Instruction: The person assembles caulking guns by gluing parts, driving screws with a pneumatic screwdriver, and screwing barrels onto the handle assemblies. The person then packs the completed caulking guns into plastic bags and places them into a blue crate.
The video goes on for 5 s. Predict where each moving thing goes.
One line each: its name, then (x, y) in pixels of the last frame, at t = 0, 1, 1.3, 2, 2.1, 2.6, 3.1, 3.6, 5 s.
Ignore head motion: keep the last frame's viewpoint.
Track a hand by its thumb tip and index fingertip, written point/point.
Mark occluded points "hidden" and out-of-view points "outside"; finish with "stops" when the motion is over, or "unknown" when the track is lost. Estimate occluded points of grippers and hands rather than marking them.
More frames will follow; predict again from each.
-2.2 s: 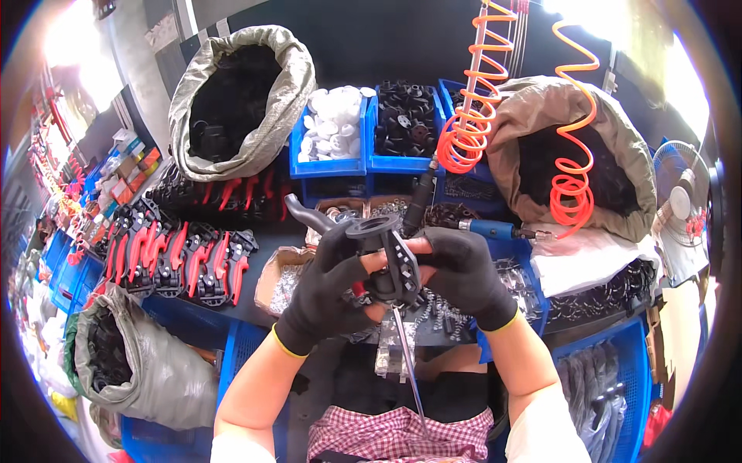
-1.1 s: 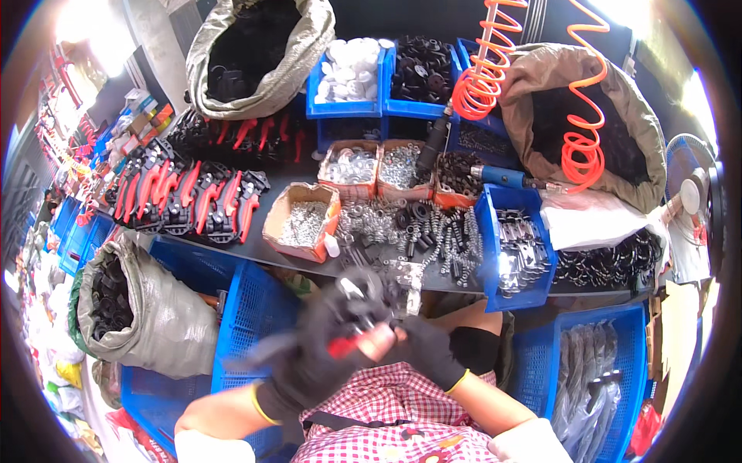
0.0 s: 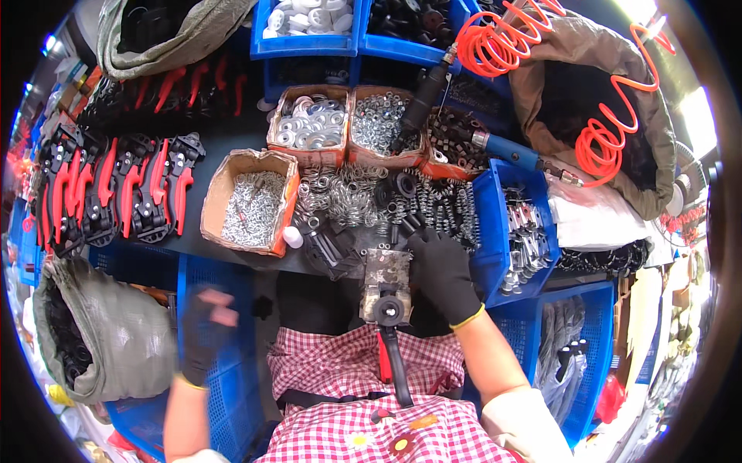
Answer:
small metal spring: hidden (402, 298) (381, 309) hidden hidden hidden hidden hidden hidden
small white glue bottle: (292, 236) (292, 236) (292, 236) (292, 236) (292, 236) (298, 220) (445, 233) (342, 279) (436, 259)
left hand: (214, 320)/(214, 307) (65, 336)/(68, 339) (56, 330)/(58, 326) (396, 338)/(370, 285) (400, 329)/(385, 282) (371, 330)/(350, 262) (427, 39)/(433, 12) (418, 36)/(429, 19) (344, 245)/(343, 210)
right hand: (416, 258)/(416, 244) (412, 294)/(412, 280) (391, 276)/(394, 259) (412, 279)/(410, 271) (402, 260)/(401, 251) (305, 233)/(308, 207) (422, 246)/(437, 223) (353, 296)/(335, 277) (420, 268)/(432, 244)

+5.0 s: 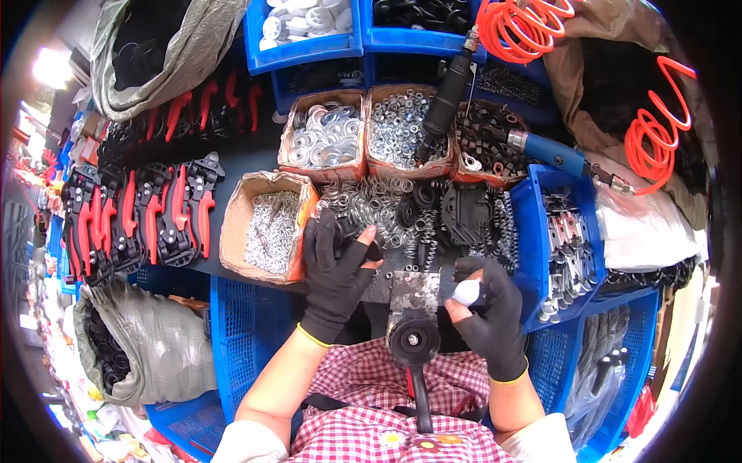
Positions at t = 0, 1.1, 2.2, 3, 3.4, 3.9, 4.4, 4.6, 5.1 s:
small white glue bottle: (467, 293) (442, 326) (440, 351) (449, 345) (457, 341) (464, 277) (453, 264) stops
handful of black threaded plugs: (345, 241) (341, 261) stops
black threaded plug: hidden (393, 290) (399, 308) (416, 308) (418, 307) (387, 323) (405, 331) (411, 334) (427, 341)
blue pneumatic ratchet driver: (547, 152) (547, 152) (547, 152) (547, 152) (547, 152) (547, 152) (547, 152) (540, 144) (495, 350)
left hand: (376, 265)/(373, 231) (391, 314)/(380, 305) (360, 301)/(416, 316) (381, 308)/(427, 317) (384, 305)/(427, 315) (361, 320)/(389, 318) (424, 363)/(438, 341) (422, 359)/(434, 339) (425, 362)/(423, 326)
right hand: (451, 299)/(465, 274) (437, 327)/(451, 308) (426, 350)/(449, 334) (440, 343)/(460, 332) (453, 335)/(474, 327) (459, 282)/(470, 257) (548, 156)/(548, 126) (534, 153)/(532, 132) (504, 390)/(524, 347)

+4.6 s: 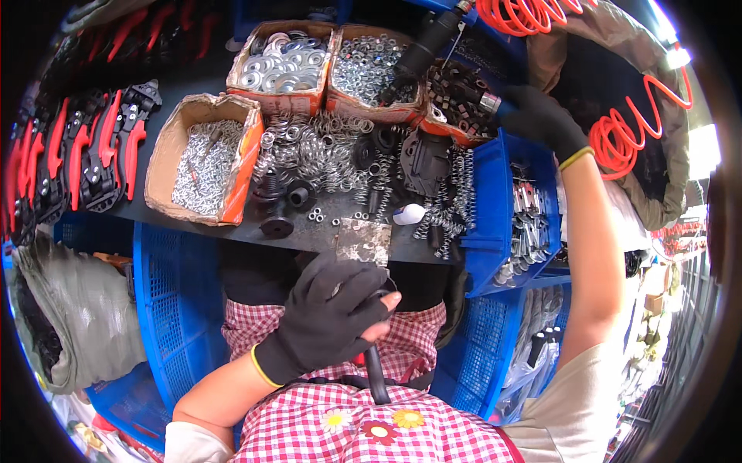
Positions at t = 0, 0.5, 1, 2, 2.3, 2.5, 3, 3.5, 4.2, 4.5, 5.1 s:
blue pneumatic ratchet driver: (510, 112) (457, 308) (414, 339) (428, 314) (412, 323) (417, 312) (421, 314) (421, 302) (408, 332) (502, 246) (511, 115)
left hand: (375, 318)/(390, 295) (379, 321)/(377, 279) (384, 321)/(376, 279) (393, 320)/(369, 281) (393, 321)/(367, 276) (393, 318)/(357, 260) (400, 321)/(359, 258) (398, 318)/(348, 252) (400, 324)/(368, 280) (382, 317)/(360, 258) (390, 307)/(361, 274)
right hand: (502, 120)/(501, 101) (481, 351)/(497, 304) (422, 372)/(434, 343) (430, 371)/(436, 320) (418, 365)/(421, 316) (435, 344)/(425, 312) (431, 336)/(430, 312) (439, 328)/(435, 311) (399, 380)/(399, 346) (516, 277)/(514, 226) (388, 324)/(387, 316)

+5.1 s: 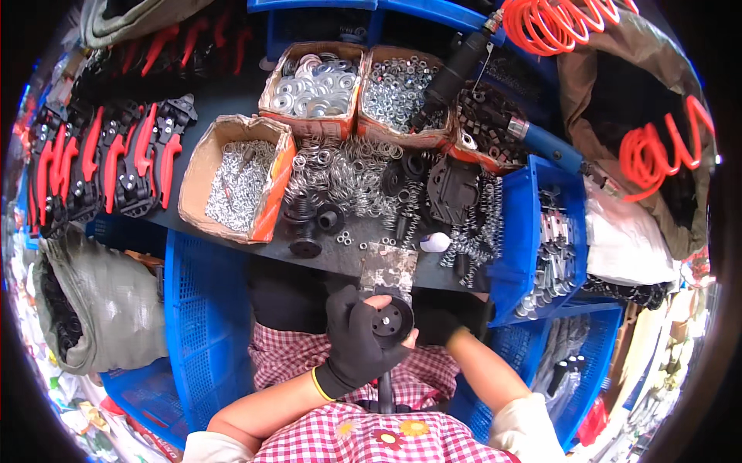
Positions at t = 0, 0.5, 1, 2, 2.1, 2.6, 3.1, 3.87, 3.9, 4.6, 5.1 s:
black and red caulking gun handle assembly with rod: (384, 373) (376, 369) (380, 364) (376, 357) (380, 355) (386, 363) (379, 375) (345, 381) (342, 381) (346, 399) (376, 385)
white plastic plunger disc: hidden hidden hidden hidden hidden outside (271, 65) hidden hidden hidden (406, 287)
large metal washer: hidden hidden hidden hidden hidden hidden hidden (301, 50) (301, 56) (423, 254) (416, 260)
left hand: (409, 332)/(381, 299) (400, 331)/(374, 290) (375, 342)/(425, 321) outside outside outside (329, 83)/(320, 71) (294, 48)/(291, 55) (300, 48)/(297, 55) (439, 303)/(431, 255) (405, 261)/(422, 260)
right hand: (407, 347)/(408, 338) (361, 341)/(366, 331) (393, 130)/(391, 119) (437, 392)/(414, 365) (433, 375)/(409, 351) (426, 382)/(425, 357) (427, 359)/(418, 340) (434, 345)/(425, 336) (436, 341)/(431, 333) (408, 352)/(428, 310) (414, 373)/(458, 310)

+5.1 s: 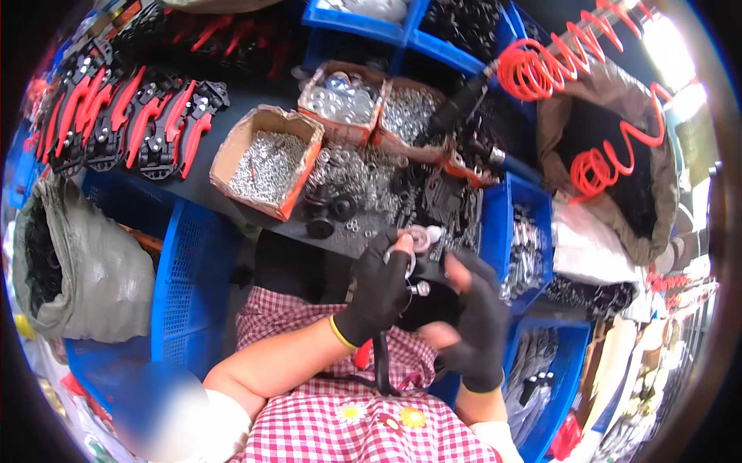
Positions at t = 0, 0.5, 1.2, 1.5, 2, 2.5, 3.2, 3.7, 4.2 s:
black and red caulking gun handle assembly with rod: (378, 345) (370, 347) (372, 347) (372, 343) (374, 325) (376, 353) (376, 353) (376, 353) (372, 359)
black round barrel cap: (384, 292) (384, 292) (384, 292) (384, 292) (384, 292) (384, 292) (384, 292) (384, 292) (381, 328)
black threaded plug: (382, 298) (382, 298) (382, 298) (382, 298) (382, 298) hidden hidden hidden (380, 329)
white plastic plunger disc: (406, 262) (402, 264) (396, 268) (398, 262) (375, 268) (385, 286) (414, 297) (410, 291) (411, 355)
large metal washer: (415, 240) (398, 235) (399, 242) (399, 235) (384, 248) (410, 299) (411, 295) (412, 292) (413, 358)
small metal nut: (422, 288) (422, 288) (422, 288) (406, 289) (405, 299) hidden hidden hidden hidden
small metal nut: hidden hidden hidden hidden hidden hidden hidden (415, 295) (415, 360)
left hand: (406, 239)/(419, 240) (389, 242)/(402, 244) (386, 239)/(408, 247) (389, 238)/(407, 244) (373, 241)/(381, 246) (415, 304)/(400, 286) (416, 320)/(433, 274) (397, 326)/(384, 259) (341, 275)/(343, 264)
right hand: (417, 323)/(454, 264) (388, 337)/(400, 289) (419, 355)/(416, 301) (398, 326)/(399, 289) (391, 311)/(399, 281) (412, 128)/(412, 119) (433, 270)/(445, 259) (424, 323)/(425, 289) (440, 357)/(448, 342)

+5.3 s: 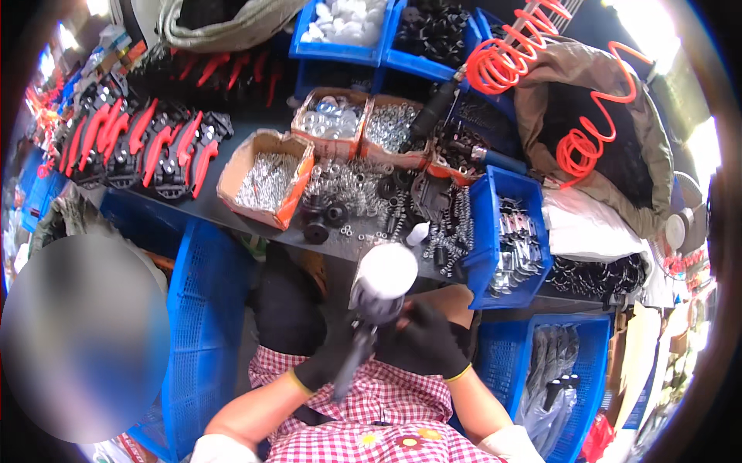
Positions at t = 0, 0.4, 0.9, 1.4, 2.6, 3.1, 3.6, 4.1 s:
black and red caulking gun handle assembly with rod: (365, 328) (118, 240) (142, 147) (391, 173) (420, 152) (325, 147) (358, 227) (350, 305)
black round barrel cap: (376, 301) (69, 198) (112, 99) (422, 110) (440, 87) (331, 99) (332, 184) (330, 276)
white plastic plunger disc: (387, 269) (38, 148) outside outside outside outside outside (290, 92)
left hand: (377, 338)/(382, 322) (158, 250)/(147, 213) (185, 165)/(183, 150) (303, 187)/(317, 152) (189, 13)/(183, 10) (297, 167)/(295, 129) (332, 253)/(351, 240) (337, 304)/(348, 293)
right hand: (400, 324)/(404, 311) (392, 402)/(391, 404) (395, 358)/(398, 387) (400, 242)/(378, 155) (365, 138)/(373, 68) (329, 159)/(375, 95) (359, 251)/(354, 196) (533, 123)/(535, 121)

